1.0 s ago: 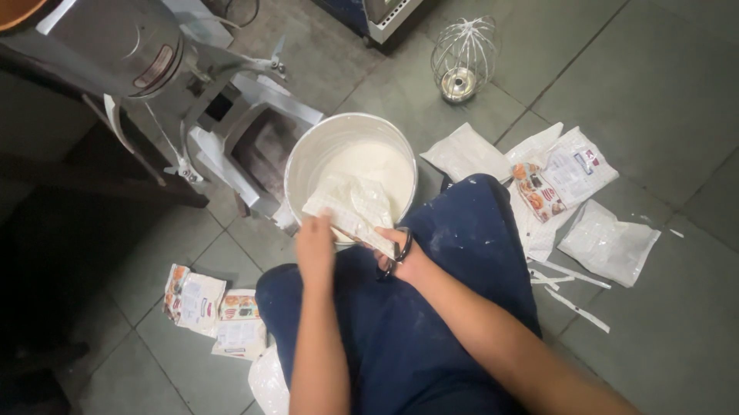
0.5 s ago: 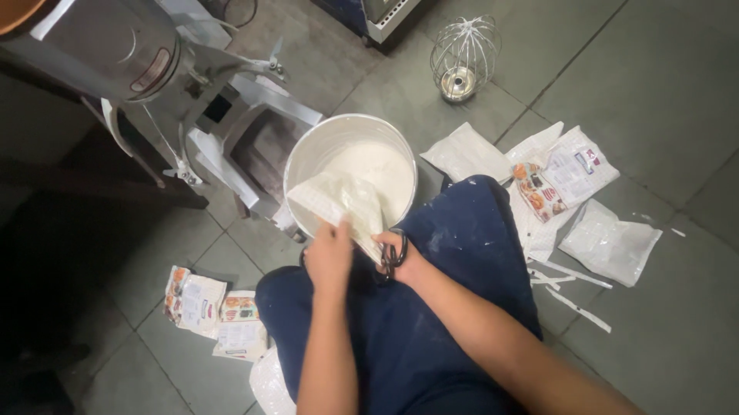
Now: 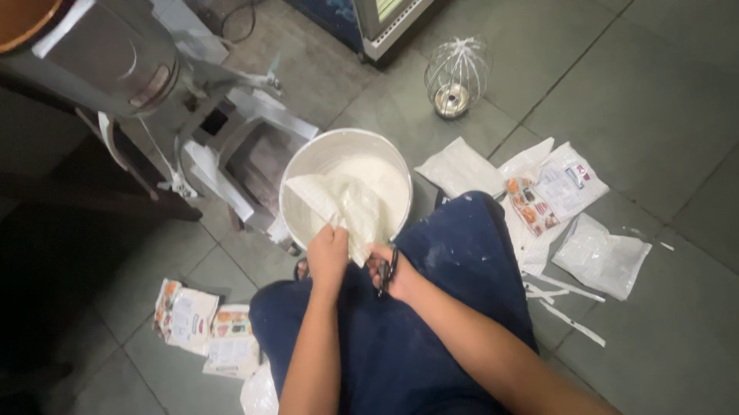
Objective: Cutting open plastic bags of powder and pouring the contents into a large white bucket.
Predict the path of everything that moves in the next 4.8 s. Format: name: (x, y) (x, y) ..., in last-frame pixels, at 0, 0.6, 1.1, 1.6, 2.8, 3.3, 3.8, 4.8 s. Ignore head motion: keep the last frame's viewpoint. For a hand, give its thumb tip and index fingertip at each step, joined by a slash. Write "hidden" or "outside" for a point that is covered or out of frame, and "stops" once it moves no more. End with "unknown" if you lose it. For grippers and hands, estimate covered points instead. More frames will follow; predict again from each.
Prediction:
white plastic powder bag: (338, 210) (343, 221) (334, 214) (340, 212) (301, 210) (297, 208) (303, 206) (323, 219)
black-handled scissors: (387, 269) (385, 226) (388, 219) (375, 220) (369, 263) (374, 241) stops
left hand: (344, 229)/(344, 236) (340, 236)/(338, 243) (336, 244)/(336, 246) (331, 231)/(330, 235) (309, 208)/(318, 217) (311, 208)/(315, 224) (310, 210)/(314, 227) (320, 222)/(314, 234)
right hand: (372, 245)/(374, 254) (375, 228)/(380, 198) (386, 225)/(382, 209) (381, 233)/(370, 214) (374, 263)/(370, 244) (373, 254)/(370, 236) stops

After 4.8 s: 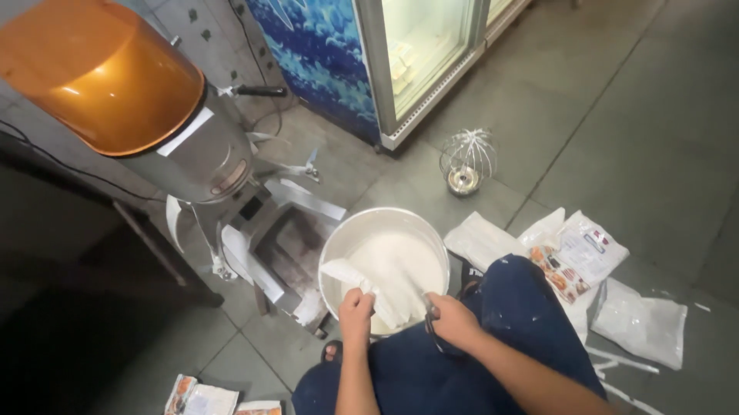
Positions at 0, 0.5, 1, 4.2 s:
white plastic powder bag: (372, 289) (364, 278) (350, 280) outside
left hand: (369, 292)/(363, 305) (367, 286)/(365, 295) (358, 286)/(360, 298) outside

